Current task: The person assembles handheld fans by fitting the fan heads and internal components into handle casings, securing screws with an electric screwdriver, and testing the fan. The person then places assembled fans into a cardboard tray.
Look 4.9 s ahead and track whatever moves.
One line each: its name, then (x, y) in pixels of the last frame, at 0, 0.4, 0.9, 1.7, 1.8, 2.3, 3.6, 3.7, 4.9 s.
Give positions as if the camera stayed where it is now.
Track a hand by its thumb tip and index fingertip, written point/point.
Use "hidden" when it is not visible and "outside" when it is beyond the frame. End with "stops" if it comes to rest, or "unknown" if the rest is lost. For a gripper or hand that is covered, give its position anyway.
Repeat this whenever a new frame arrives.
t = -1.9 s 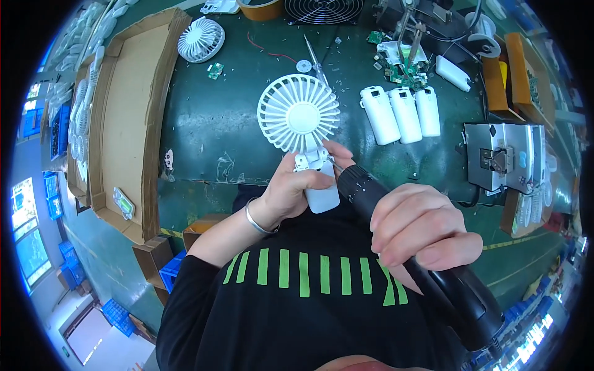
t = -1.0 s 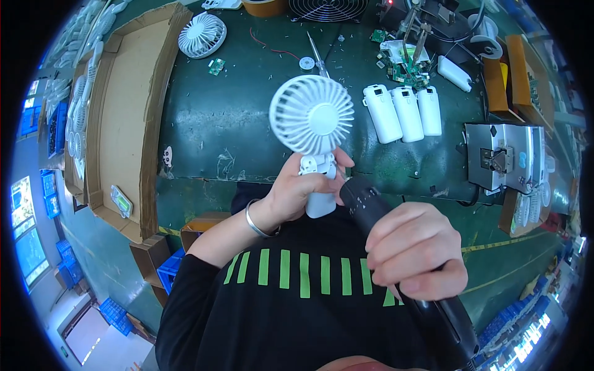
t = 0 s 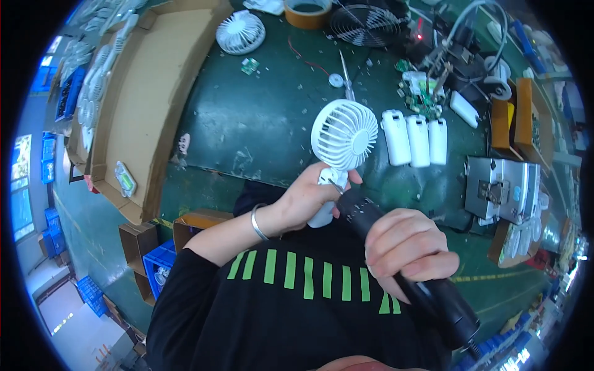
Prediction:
black electric screwdriver: (408, 264) (411, 222) (392, 230) (375, 241) (369, 242) (384, 233) (399, 205) (400, 205) (423, 197)
white handheld fan: (338, 156) (245, 47) outside stops
shallow cardboard tray with a battery part: (148, 107) (148, 107) (148, 107) (143, 106) (137, 102) (180, 74) (85, 109) (85, 109) (96, 89)
cardboard tray of fans: (91, 102) (91, 102) (91, 102) (91, 102) (91, 102) (91, 102) (127, 49) (130, 46) (156, 85)
left hand: (343, 188)/(355, 179) (276, 73)/(267, 61) (267, 81)/(272, 69) (134, 207)/(136, 188) (121, 216)/(122, 198) (123, 211)/(126, 193) (136, 90)/(136, 89) (142, 89)/(142, 87) (97, 137)/(97, 127)
right hand: (392, 279)/(412, 267) (374, 195)/(393, 191) (366, 221)/(368, 201) (352, 228)/(355, 212) (352, 232)/(353, 216) (365, 227)/(363, 207) (365, 196)/(365, 182) (365, 193)/(367, 181) (433, 191)/(406, 175)

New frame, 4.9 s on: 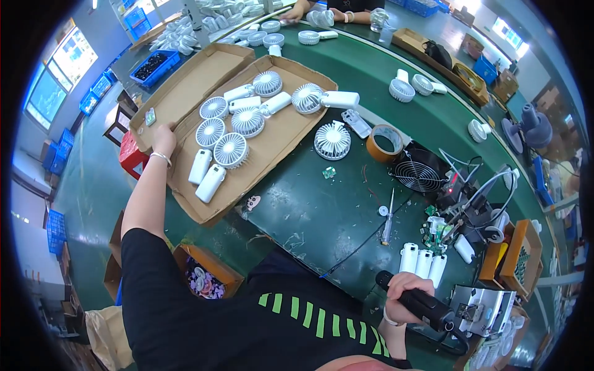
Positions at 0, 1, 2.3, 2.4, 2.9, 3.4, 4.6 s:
black electric screwdriver: (416, 301) (396, 316) (416, 298) (414, 301) (417, 302) (411, 301) (405, 301)
white handheld fan: (258, 116) (246, 124) (352, 227) (354, 231) (351, 238) (346, 233) (363, 229)
left hand: (167, 131)/(171, 122) (262, 136)/(255, 125) (359, 255)/(367, 236) (358, 257)/(368, 240) (351, 261)/(377, 245) (350, 261)/(370, 243) (358, 275)/(361, 228)
right hand: (424, 298)/(409, 286) (386, 312)/(382, 296) (400, 284)/(398, 270) (396, 285)/(397, 272) (397, 285)/(399, 276) (391, 284)/(395, 275) (380, 283)/(387, 272)

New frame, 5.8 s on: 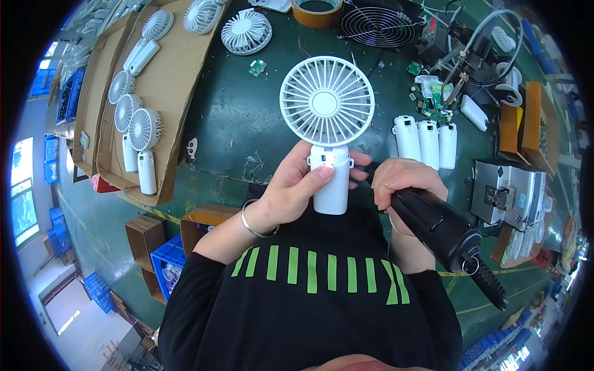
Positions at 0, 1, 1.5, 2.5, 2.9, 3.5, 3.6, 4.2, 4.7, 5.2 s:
white handheld fan: (329, 130) (307, 132) (307, 126) (308, 128) (277, 136) (274, 139) (274, 139) (313, 109) (299, 94) (249, 46)
left hand: (330, 166)/(346, 138) (293, 160)/(327, 125) (340, 199)/(333, 129) (278, 165)/(341, 138) (255, 156)/(296, 143) (248, 161)/(292, 157) (249, 159)/(292, 159) (333, 165)/(322, 127) (327, 163)/(308, 109) (254, 84)/(271, 58)
right hand: (386, 200)/(392, 185) (399, 197)/(392, 183) (397, 201)/(393, 184) (379, 197)/(385, 184) (389, 197)/(385, 183) (404, 203)/(391, 183) (407, 205)/(393, 183) (408, 202)/(395, 184) unknown

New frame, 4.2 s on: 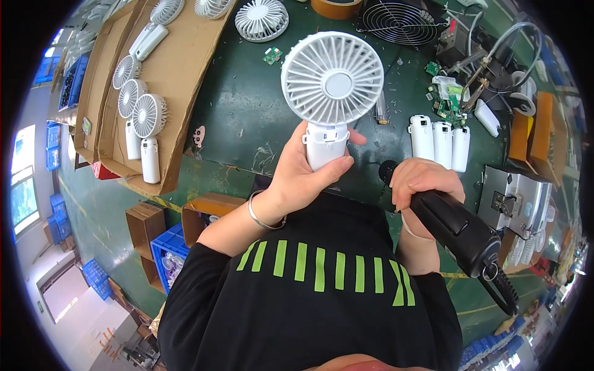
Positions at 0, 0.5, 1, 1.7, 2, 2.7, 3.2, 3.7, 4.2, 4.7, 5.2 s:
black electric screwdriver: (446, 223) (450, 223) (453, 223) (443, 238) (455, 229) (447, 233) (447, 232) (454, 228) (475, 235) (450, 288) (439, 274)
white handheld fan: (330, 102) (317, 86) (267, 32) outside outside hidden hidden hidden hidden hidden hidden
white handheld fan with display: (213, 7) (213, 7) (213, 7) outside outside (338, 97) (338, 118) (352, 122) (329, 137) (360, 150) (358, 152)
left hand: (349, 162)/(338, 121) (343, 160)/(324, 102) (272, 72)/(290, 47) outside outside (341, 142)/(347, 106) (328, 154)/(354, 130) (348, 165)/(358, 121) (351, 177)/(353, 137) (352, 181)/(374, 170) (369, 190)/(373, 172)

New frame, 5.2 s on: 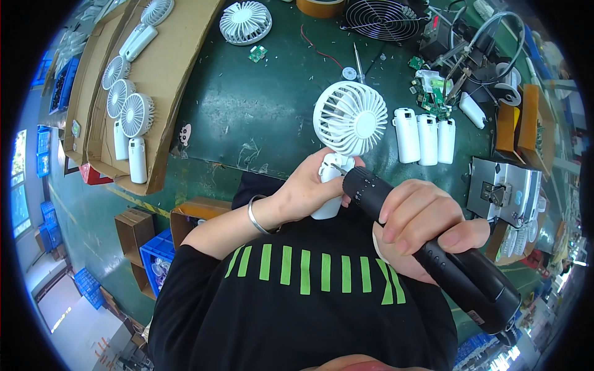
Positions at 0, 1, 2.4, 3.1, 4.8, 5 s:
black electric screwdriver: (433, 249) (448, 247) (494, 190) (464, 171) stops
white handheld fan with display: (343, 142) (336, 137) (346, 142) (329, 134) (341, 135) (340, 135)
left hand: (356, 182)/(359, 165) (353, 177)/(362, 161) (345, 163)/(370, 144) (335, 150)/(343, 135) (343, 150)/(352, 139) (343, 149)/(351, 136)
right hand: (462, 292)/(446, 243) (456, 263)/(474, 244) (499, 184)/(511, 182) (341, 175)/(361, 145) (365, 186)/(363, 176) (360, 183)/(356, 174)

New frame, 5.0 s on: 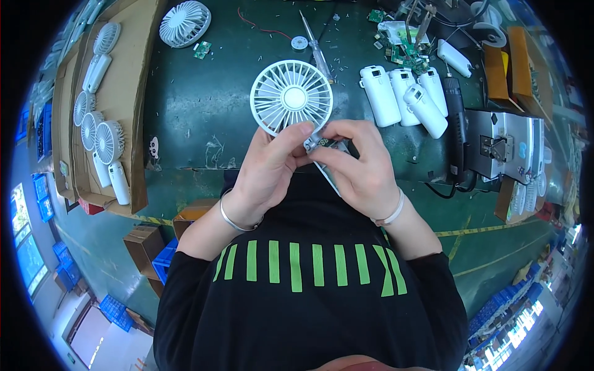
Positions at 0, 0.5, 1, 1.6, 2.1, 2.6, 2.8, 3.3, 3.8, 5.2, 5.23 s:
white handheld fan with display: (299, 111) (301, 113) (293, 112) (293, 112) (281, 110) (230, 111) (225, 123) (212, 151) hidden hidden hidden
handle casing with battery and circuit board: (329, 164) (331, 164) (327, 158) (325, 157) (326, 152) (310, 151) (304, 152) (301, 179) (311, 239) (349, 201) (353, 202)
left hand: (303, 126)/(313, 110) (310, 125)/(320, 110) (308, 126)/(314, 105) (307, 126)/(310, 105) (288, 119)/(308, 108) (239, 130)/(240, 96) (225, 140)/(234, 111) (208, 168)/(224, 137) (283, 224)/(289, 202) (353, 206)/(355, 184) (352, 205)/(351, 185)
right hand: (334, 159)/(324, 151) (343, 151)/(345, 137) (346, 142)/(351, 128) (337, 150)/(338, 142) (333, 149)/(351, 121) (319, 161)/(322, 154) (311, 170)/(314, 159) (296, 204)/(300, 195) (328, 245)/(329, 245) (369, 185)/(367, 189) (368, 185)/(368, 190)

